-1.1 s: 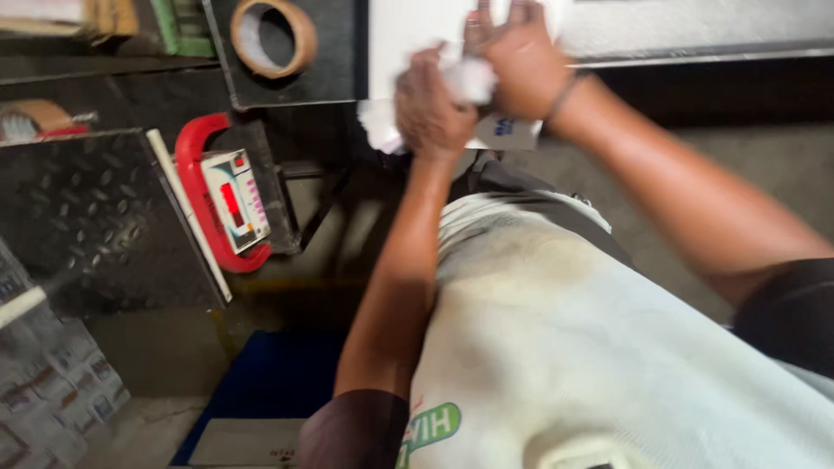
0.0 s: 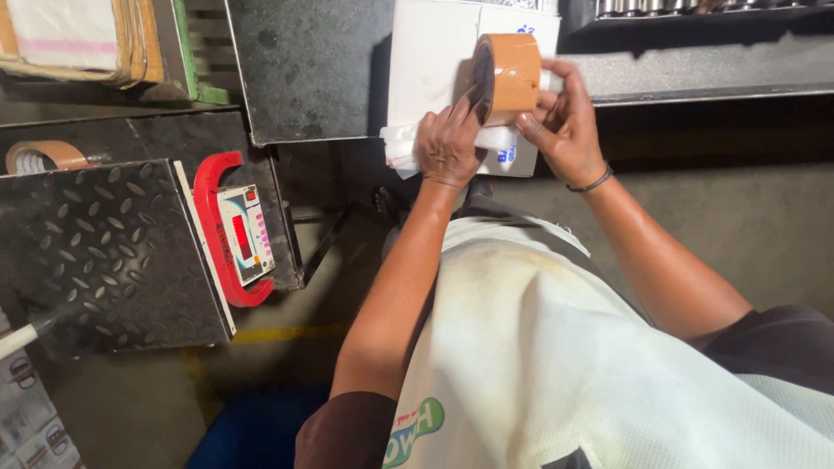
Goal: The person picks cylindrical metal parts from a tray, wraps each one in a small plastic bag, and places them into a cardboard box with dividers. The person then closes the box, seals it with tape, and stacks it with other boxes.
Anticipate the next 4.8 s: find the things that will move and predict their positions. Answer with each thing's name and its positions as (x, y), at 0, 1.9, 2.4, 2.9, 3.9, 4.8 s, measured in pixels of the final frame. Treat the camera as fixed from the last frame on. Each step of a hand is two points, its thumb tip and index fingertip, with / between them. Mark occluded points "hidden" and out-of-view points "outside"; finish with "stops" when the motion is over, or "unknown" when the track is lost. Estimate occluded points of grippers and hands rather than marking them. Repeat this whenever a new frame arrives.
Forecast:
brown tape roll: (506, 78) (449, 218) (464, 192) (421, 192) hidden (268, 126)
white printed carton: (463, 89) (465, 100) (472, 78) (472, 78) (403, 103) (139, 223)
bundle of plastic bags: (410, 146) (444, 217) (439, 206) (362, 232) (386, 206) (214, 343)
left hand: (471, 124)/(479, 103) (463, 199)/(451, 192) (473, 175)/(464, 176) (381, 211)/(376, 216) (363, 199)/(375, 203) (160, 339)/(178, 322)
right hand: (518, 115)/(528, 74) (397, 21)/(431, 22) (453, 185)/(449, 183) (405, 190)/(420, 184) outside (103, 106)/(116, 113)

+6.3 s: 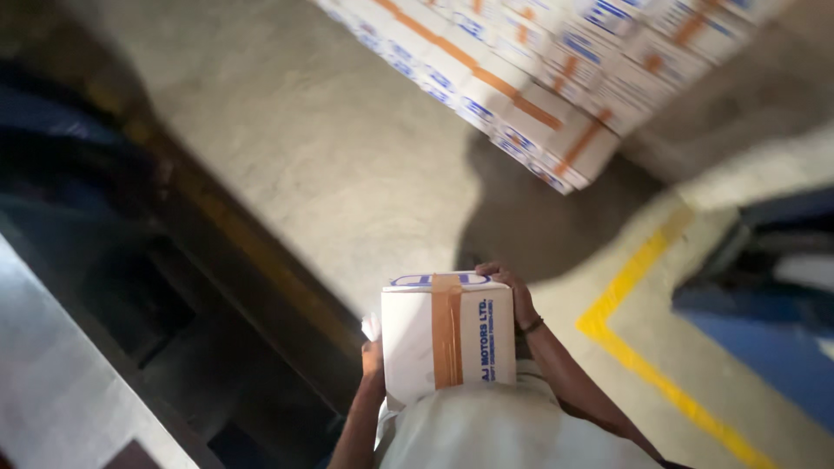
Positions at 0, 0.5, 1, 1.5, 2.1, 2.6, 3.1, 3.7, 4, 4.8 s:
white printed carton: (448, 336) (356, 118) outside outside outside outside hidden hidden hidden hidden
bundle of plastic bags: (370, 331) (300, 168) (249, 75) (193, 37) (245, 32) (291, 27) (372, 22) (396, 73) (408, 148) outside
left hand: (389, 315)/(397, 324) (311, 152)/(328, 159) (262, 62)/(265, 75) (198, 25)/(216, 39) outside (291, 10)/(298, 28) (356, 15)/(369, 20) (377, 84)/(388, 82) (393, 164)/(401, 157) outside
right hand: (494, 271)/(476, 265) (371, 48)/(361, 55) outside outside outside outside (205, 3)/(215, 9) (234, 194)/(238, 191) (297, 326)/(301, 322) outside

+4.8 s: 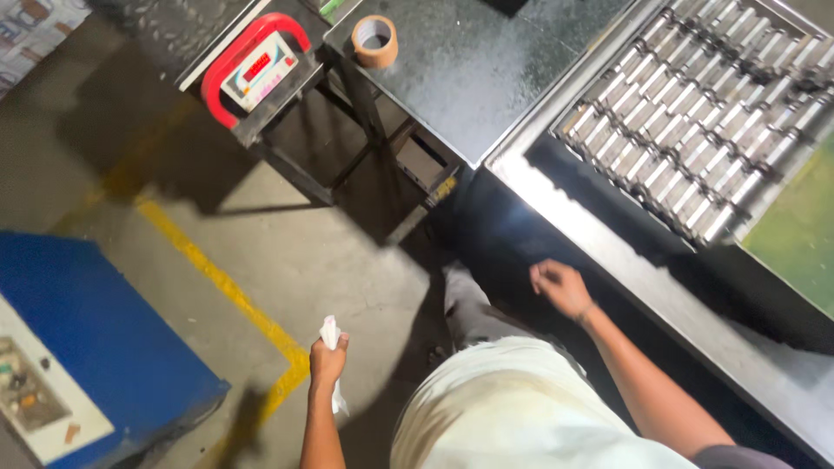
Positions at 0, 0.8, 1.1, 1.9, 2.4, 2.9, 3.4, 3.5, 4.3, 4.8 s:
bundle of plastic bags: (331, 349) (324, 184) (440, 62) (424, 113) (424, 102) (424, 99) (425, 100) (425, 99) (446, 110) (476, 109)
brown cardboard box with dividers: hidden outside (521, 44) (484, 89) (485, 82) (484, 81) (486, 86) (486, 87) (485, 47) (485, 47)
left hand: (352, 328)/(343, 333) (338, 185)/(330, 188) (471, 77)/(465, 69) (443, 127)/(440, 120) (442, 121)/(437, 107) (442, 118)/(439, 104) (446, 121)/(438, 106) (449, 119)/(440, 105) (475, 90)/(477, 109) (504, 130)/(505, 125)
right hand: (534, 272)/(532, 276) (519, 42)/(566, 25) (483, 158)/(513, 146) (533, 148)/(530, 139) (520, 147)/(519, 142) (517, 154)/(515, 150) (513, 173)/(512, 170) (514, 171)/(510, 168) (533, 133)/(528, 140) (548, 166)/(572, 160)

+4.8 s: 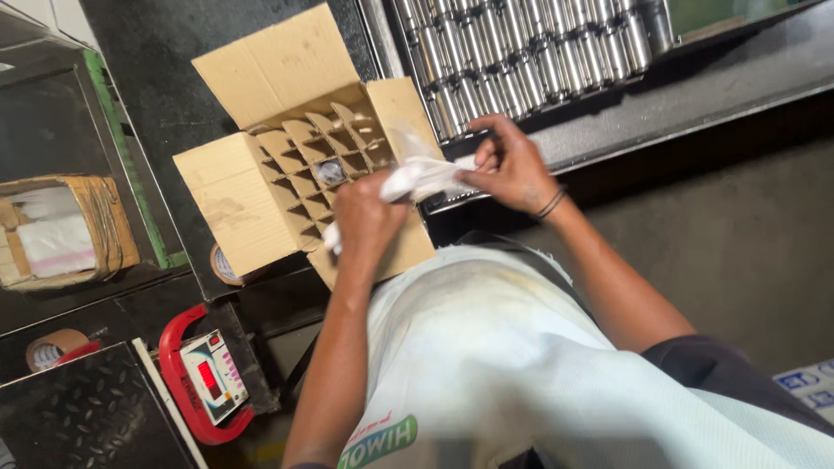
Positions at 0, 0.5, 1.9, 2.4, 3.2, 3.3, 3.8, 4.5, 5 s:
bundle of plastic bags: (375, 202) (406, 196) (363, 193) (372, 187) (349, 238) (344, 247) (341, 255) (372, 223) (363, 192)
cylindrical metal part: hidden (510, 88) hidden hidden (360, 184) stops
cylindrical metal part: hidden hidden hidden (513, 96) (415, 210) (406, 174) (375, 141) (363, 155) (363, 155)
small clear plastic bag: (430, 172) (430, 173) hidden hidden (358, 188) stops
small clear plastic bag: hidden hidden (417, 183) (392, 197) (393, 211) (374, 169) (368, 141) (363, 155) (363, 155)
small clear plastic bag: hidden hidden hidden hidden hidden hidden hidden (360, 195) (385, 189)
left hand: (415, 188)/(407, 179) (427, 186)/(417, 187) (386, 177)/(387, 180) (393, 183)/(385, 186) (347, 203)/(354, 200) (337, 209)/(343, 214) (341, 218)/(342, 227) (347, 195)/(353, 175) (384, 194)/(372, 187)
right hand: (475, 163)/(479, 129) (509, 105)/(523, 116) (415, 174)/(423, 164) (481, 105)/(510, 96) (415, 208)/(407, 185) (399, 184)/(400, 154) (391, 144)/(386, 132) (375, 181)/(383, 174) (453, 154)/(466, 108)

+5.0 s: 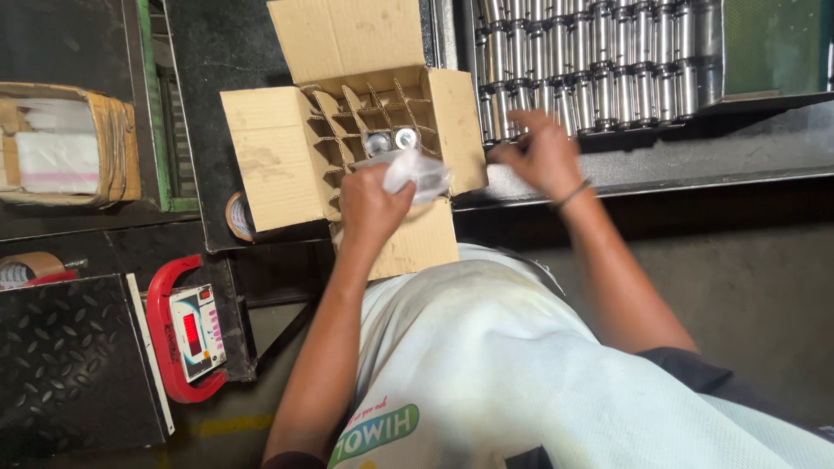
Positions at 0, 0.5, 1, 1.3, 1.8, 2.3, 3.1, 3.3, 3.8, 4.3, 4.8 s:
bundle of plastic bags: (396, 176) (409, 175) (428, 198) (353, 230) (364, 230) (397, 160) (414, 172) (412, 176) (415, 175) (439, 219) (341, 242)
cylindrical metal part: hidden (558, 81) (459, 174) (434, 134) (384, 117) stops
cylindrical metal part: hidden hidden hidden hidden hidden hidden (533, 109) (538, 121) (488, 187) (458, 202) (435, 192)
small clear plastic bag: (424, 176) (441, 176) (431, 176) (402, 120) (384, 117) stops
small clear plastic bag: hidden hidden hidden hidden hidden (423, 191) (447, 180) (447, 179) (443, 171) (396, 205) (397, 186)
left hand: (417, 182)/(406, 173) (430, 173)/(420, 177) (445, 178)/(448, 166) (351, 186)/(356, 197) (371, 207)/(375, 200) (422, 166)/(413, 162) (435, 171)/(427, 167) (435, 173)/(427, 168) (440, 176)/(438, 168) (462, 221)/(462, 208) (344, 201)/(350, 203)
right hand: (488, 159)/(509, 118) (532, 87)/(565, 89) (468, 179)/(456, 166) (426, 137)/(431, 113) (380, 120)/(377, 111) (441, 187)/(442, 165) (507, 126)/(544, 116) (512, 117)/(535, 128) (516, 183)/(503, 188) (465, 213)/(451, 196) (427, 198)/(423, 170)

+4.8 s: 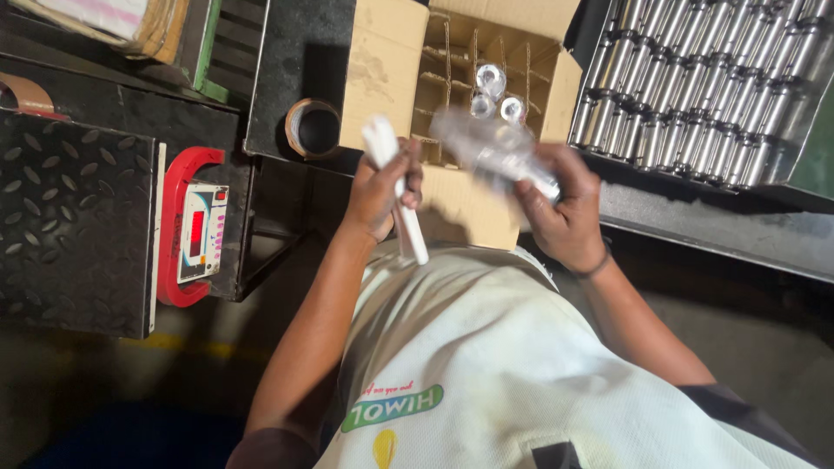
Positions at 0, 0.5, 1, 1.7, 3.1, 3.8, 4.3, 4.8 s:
bundle of plastic bags: (395, 186) (429, 171) (482, 167) (458, 162) (487, 195) (375, 182) (353, 152) (351, 143)
brown cardboard box with dividers: (478, 104) (478, 104) (478, 104) (478, 104) (478, 104) (478, 104) (473, 105) (461, 105)
cylindrical metal part: (524, 169) (457, 102) stops
cylindrical metal part: hidden hidden hidden (634, 137) (597, 162) (445, 157) (475, 154) (475, 154)
small clear plastic bag: (489, 150) (457, 102) stops
small clear plastic bag: hidden hidden (573, 192) (558, 172) (570, 161) (445, 157) (475, 154) (475, 154)
left hand: (417, 147)/(417, 151) (437, 151)/(441, 138) (516, 178)/(505, 168) (478, 171)/(468, 156) (500, 198)/(500, 196) (400, 169)/(398, 135) (383, 148)/(365, 124) (376, 154)/(347, 101)
right hand: (509, 173)/(514, 145) (477, 159)/(483, 152) (531, 191)/(542, 160) (569, 143)/(590, 141) (528, 176)/(528, 169) (406, 174)/(421, 145) (456, 172)/(479, 149) (464, 207)/(485, 178)

